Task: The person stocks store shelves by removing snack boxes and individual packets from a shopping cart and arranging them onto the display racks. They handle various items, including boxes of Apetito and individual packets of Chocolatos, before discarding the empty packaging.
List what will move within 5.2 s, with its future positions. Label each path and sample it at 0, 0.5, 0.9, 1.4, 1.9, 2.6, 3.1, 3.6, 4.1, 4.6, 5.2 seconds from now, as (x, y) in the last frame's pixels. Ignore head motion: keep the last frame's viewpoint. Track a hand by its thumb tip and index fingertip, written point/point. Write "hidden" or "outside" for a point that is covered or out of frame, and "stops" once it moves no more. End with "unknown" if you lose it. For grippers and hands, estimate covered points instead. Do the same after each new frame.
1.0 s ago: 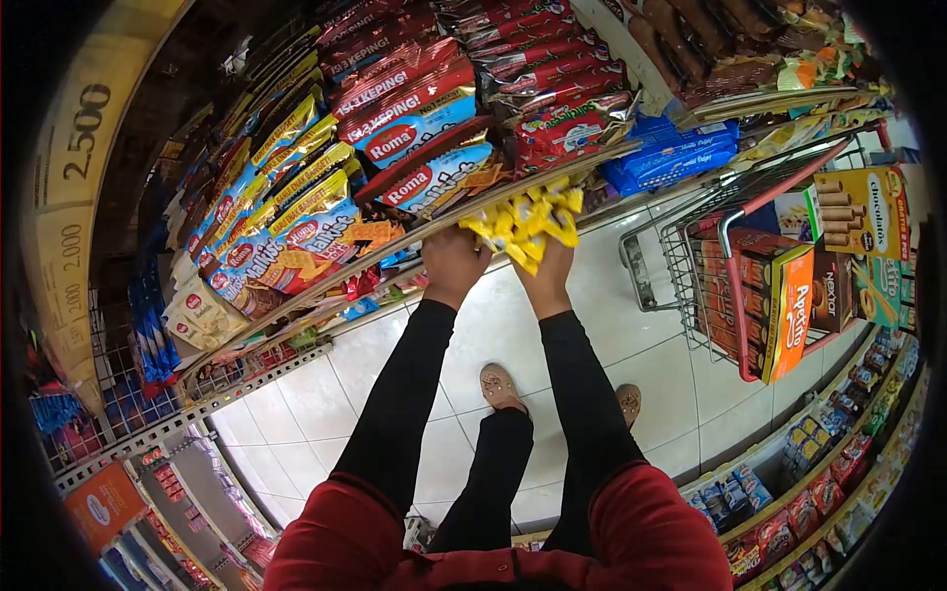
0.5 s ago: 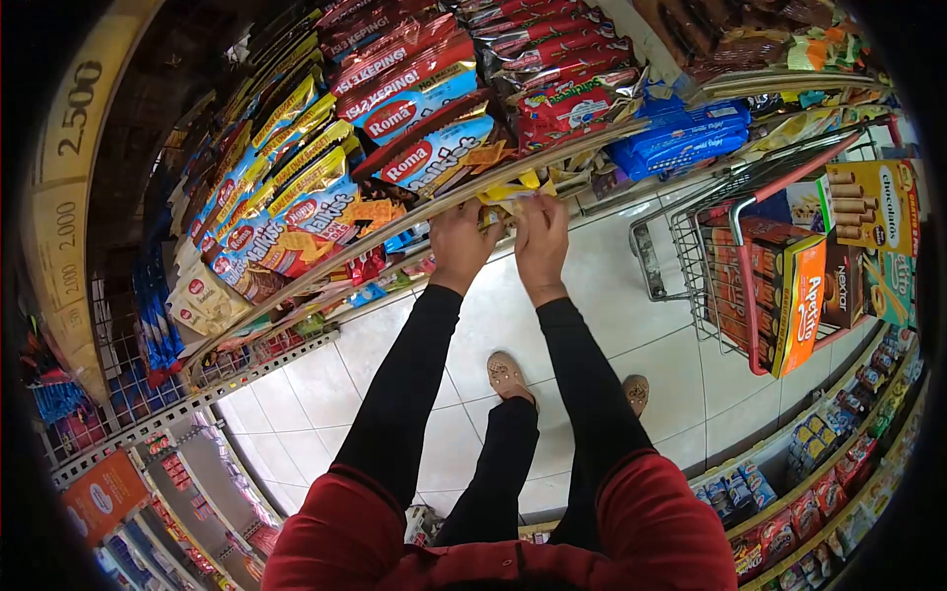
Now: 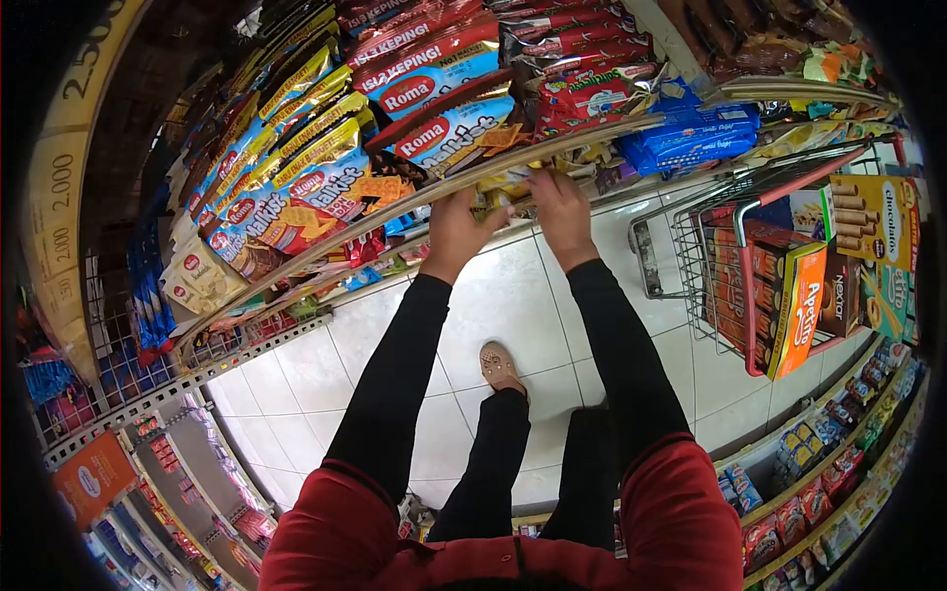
bunch of yellow snack packets: (511, 180) (535, 171) stops
bunch of yellow and silver stick packets: hidden hidden hidden hidden hidden hidden hidden (477, 216) (494, 254) (617, 520) hidden
small yellow and white display box: hidden hidden hidden hidden hidden hidden (480, 221) (473, 220) (485, 249) (576, 508) hidden
left hand: (509, 212)/(482, 183) (497, 187)/(488, 186) (498, 217)/(479, 185) (524, 231)/(513, 175) (524, 225)/(498, 171) (463, 216)/(452, 180) (475, 196)/(463, 166) (469, 192)/(462, 169) (460, 233)/(467, 225) (509, 580)/(624, 411) unknown
right hand: (536, 188)/(534, 176) (551, 193)/(551, 186) (573, 266)/(581, 240) (612, 419)/(613, 405) (537, 265)/(543, 245) (480, 218)/(504, 203) (499, 208)/(505, 204) (492, 206)/(493, 212) (509, 285)/(522, 286) (655, 538)/(670, 496) unknown

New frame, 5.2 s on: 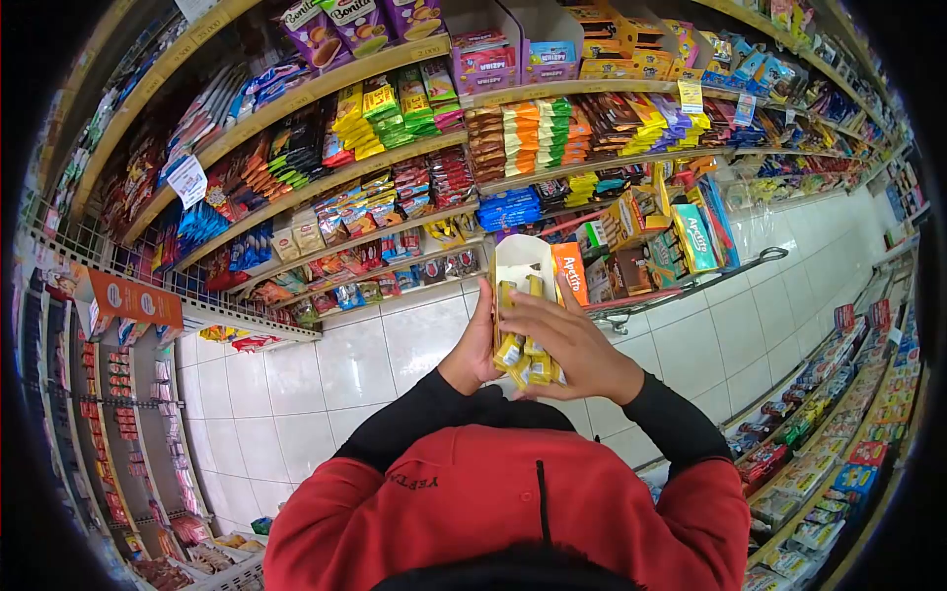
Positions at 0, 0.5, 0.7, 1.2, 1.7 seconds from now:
bunch of yellow and silver stick packets: (524, 346) (450, 317) (431, 309) (490, 223) (516, 238)
small yellow and white display box: (524, 290) (454, 268) (427, 267) (345, 316) (289, 330)
left hand: (477, 277)/(538, 284) (408, 260)/(473, 264) (385, 260)/(445, 260) (337, 311)/(344, 308) (301, 338)/(278, 325)
right hand: (526, 385)/(505, 333) (455, 322)/(430, 292) (418, 312)/(403, 286) (495, 198)/(494, 196) (515, 217)/(514, 216)

